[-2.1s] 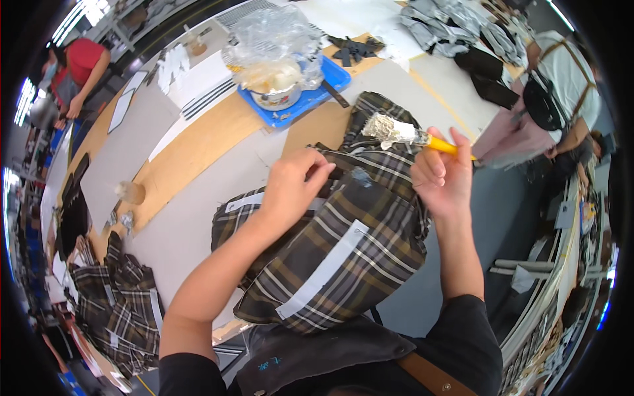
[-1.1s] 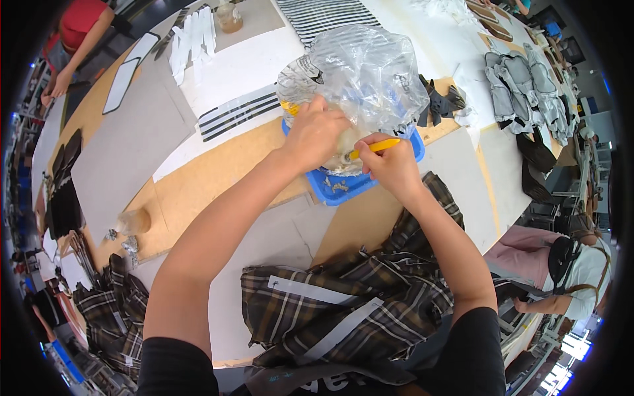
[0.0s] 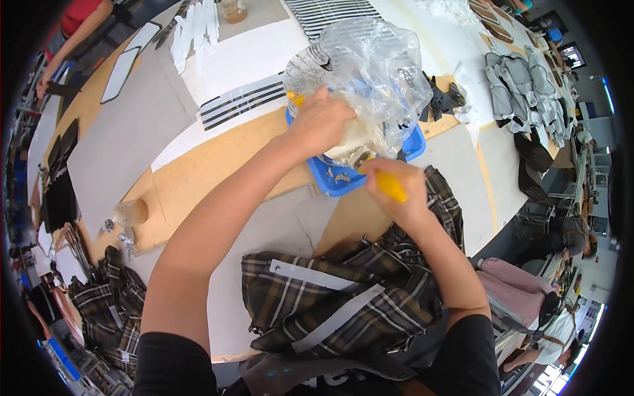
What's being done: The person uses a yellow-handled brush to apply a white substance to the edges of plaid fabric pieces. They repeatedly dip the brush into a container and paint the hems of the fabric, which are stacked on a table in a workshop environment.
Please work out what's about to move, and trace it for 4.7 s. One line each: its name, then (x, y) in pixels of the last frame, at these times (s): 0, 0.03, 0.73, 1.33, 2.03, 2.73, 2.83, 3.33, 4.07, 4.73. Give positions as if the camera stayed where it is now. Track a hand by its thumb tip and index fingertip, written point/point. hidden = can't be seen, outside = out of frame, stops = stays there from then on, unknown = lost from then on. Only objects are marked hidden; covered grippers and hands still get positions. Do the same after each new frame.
yellow-handled brush: (376, 173) (372, 177) (375, 194) (378, 198) (383, 196) (392, 246) (399, 310) outside (199, 375) (207, 363)
left hand: (338, 121)/(351, 118) (338, 121)/(351, 118) (239, 224)/(241, 218) (193, 287)/(191, 284) (187, 320)/(186, 316) (187, 342)/(188, 354) (185, 349)/(190, 360) (196, 386)/(196, 392) (214, 380)/(215, 386) (205, 372)/(207, 364)
right hand: (369, 174)/(369, 169) (365, 179)/(366, 172) (375, 197)/(370, 192) (377, 200)/(375, 188) (380, 195)/(376, 186) (420, 248)/(398, 235) (436, 313)/(399, 308) outside (204, 380)/(203, 377) (210, 369)/(214, 372)

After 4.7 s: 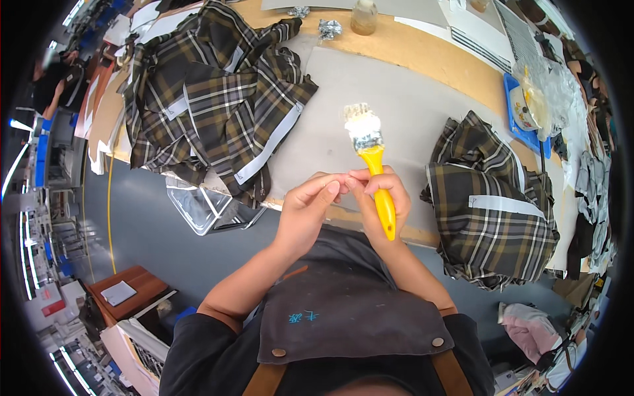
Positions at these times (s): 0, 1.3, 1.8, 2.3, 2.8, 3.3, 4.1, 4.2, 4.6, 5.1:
yellow-handled brush: (373, 165) (453, 162) (419, 144) (439, 189) (407, 172) (425, 204) (410, 203) (405, 209) (413, 203) (402, 209)
plaid fabric piece with white strip: (266, 134) (357, 167) (322, 175) (339, 193) (349, 219) (361, 217) (357, 219) stops
left hand: (336, 187)/(347, 179) (327, 179)/(317, 169) (282, 203)/(277, 167) (284, 150)/(285, 142) (338, 225)/(339, 215) (337, 186)/(338, 172) (340, 186)/(345, 170) (341, 185)/(346, 169) (339, 183)/(346, 167) (335, 178)/(344, 161)
right hand: (352, 185)/(366, 188) (416, 169)/(435, 169) (393, 174)/(402, 158) (408, 214)/(415, 210) (370, 211)/(393, 205) (449, 226)/(429, 203) (413, 218)/(404, 208) (413, 223)/(403, 213) (421, 215)/(413, 204) (411, 223)/(402, 216)

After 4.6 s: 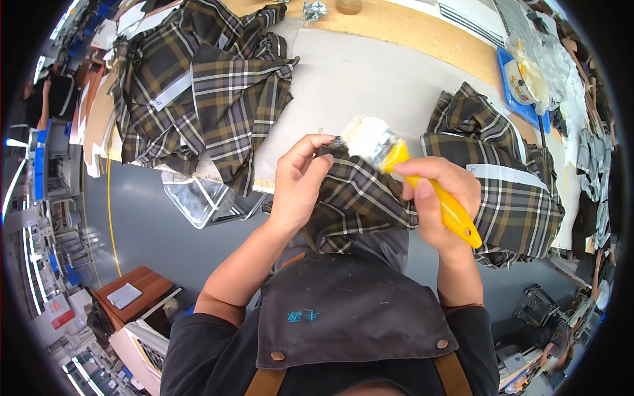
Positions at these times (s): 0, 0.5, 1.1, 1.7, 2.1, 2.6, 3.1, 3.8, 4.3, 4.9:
yellow-handled brush: (407, 170) (395, 178) (395, 176) (376, 148) (256, 228) (359, 245) (369, 167) (379, 173) (464, 186) (419, 179)
plaid fabric piece with white strip: (355, 200) (351, 202) (349, 201) (311, 219) (207, 235) (280, 214) (302, 187) (298, 256) (334, 206) (332, 202)
left hand: (330, 158)/(335, 141) (324, 153)/(333, 135) (318, 153)/(329, 137) (268, 185)/(282, 152) (193, 259)/(162, 207) (260, 208)/(246, 178) (272, 192)/(261, 153) (273, 207)/(269, 194) (331, 158)/(329, 131) (322, 164)/(337, 133)
right hand: (417, 183)/(407, 171) (406, 193)/(396, 185) (402, 187)/(394, 177) (342, 195)/(355, 176) (227, 280)/(246, 274) (378, 264)/(360, 265) (327, 223)/(349, 207) (336, 220)/(381, 210) (482, 220)/(470, 197) (432, 183)/(424, 185)

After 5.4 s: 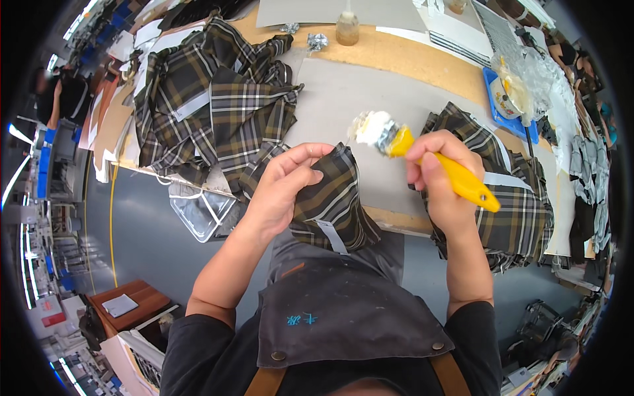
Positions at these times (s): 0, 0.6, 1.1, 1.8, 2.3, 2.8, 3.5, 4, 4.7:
yellow-handled brush: (416, 153) (441, 184) (456, 194) (429, 183) (438, 191) (441, 196) (428, 188) (402, 182) (400, 183)
plaid fabric piece with white strip: (330, 203) (325, 203) (319, 192) (313, 191) (319, 196) (320, 194) (321, 198) (328, 203) (328, 205)
left hand: (315, 175)/(331, 151) (313, 168)/(324, 142) (323, 142)/(329, 129) (314, 142)/(322, 134) (322, 148)/(331, 139) (327, 148)/(336, 139) (317, 158)/(321, 145) (325, 169)/(338, 156) (320, 148)/(340, 157)
right hand: (418, 160)/(407, 164) (434, 191)/(435, 187) (448, 203)/(449, 201) (419, 190)/(422, 189) (430, 201)/(430, 199) (432, 204)/(434, 203) (426, 191)/(422, 188) (419, 190)/(407, 193) (414, 179)/(405, 185)

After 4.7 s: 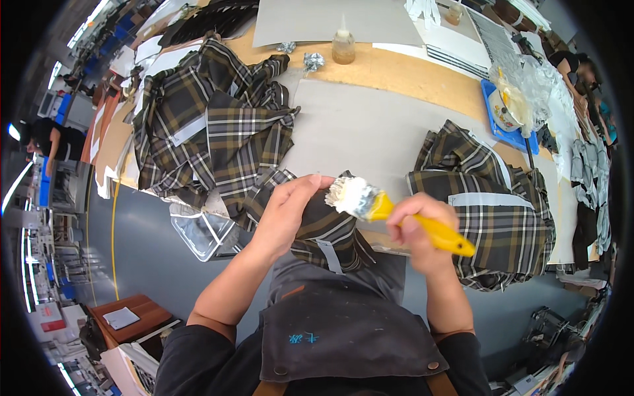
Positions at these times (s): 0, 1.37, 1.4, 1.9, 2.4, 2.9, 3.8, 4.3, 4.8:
yellow-handled brush: (393, 213) (408, 200) (408, 194) (436, 178) (423, 218) (379, 317) (430, 339) (451, 336) (456, 338)
plaid fabric piece with white strip: (325, 230) (327, 228) (327, 229) (319, 182) (325, 171) stops
left hand: (314, 177)/(335, 184) (309, 181)/(329, 197) (309, 181)/(329, 197) (337, 90)/(323, 89) (321, 240)/(306, 256) (369, 297)/(367, 294) (403, 333)/(398, 329) (427, 323)/(428, 322) (441, 324)/(438, 326)
right hand: (407, 208)/(399, 215) (417, 193)/(407, 200) (413, 194)/(404, 201) (437, 191)/(434, 184) (419, 232)/(417, 230) (367, 327)/(373, 325) (411, 348)/(420, 349) (432, 341)/(445, 347) (435, 342)/(447, 349)

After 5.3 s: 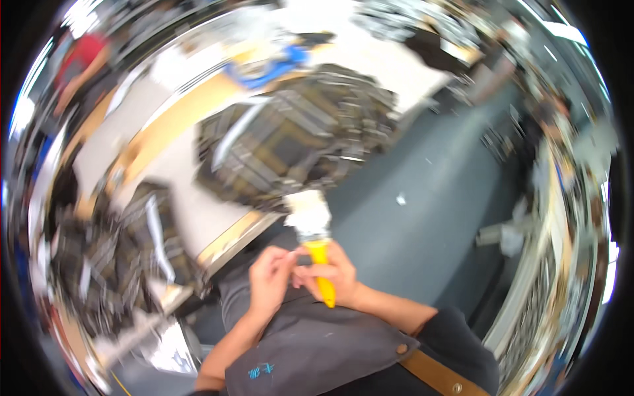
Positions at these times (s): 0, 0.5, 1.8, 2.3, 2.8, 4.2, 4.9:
yellow-handled brush: (317, 250) (224, 252) (112, 299) (177, 191) (160, 191) (157, 164) (162, 192)
plaid fabric piece with white strip: (158, 236) (158, 236) (168, 320) (179, 267) (181, 260) (187, 271) (187, 259)
left hand: (292, 256)/(294, 260) (193, 306)/(189, 296) (87, 321)/(82, 313) (144, 247)/(142, 245) (151, 233)/(151, 224) (138, 246)/(144, 226) (156, 240)/(157, 218)
right hand: (302, 272)/(307, 268) (228, 280)/(223, 269) (142, 341)/(128, 318) (180, 229)/(172, 212) (163, 222)/(158, 207) (156, 174)/(153, 160) (161, 188)/(161, 187)

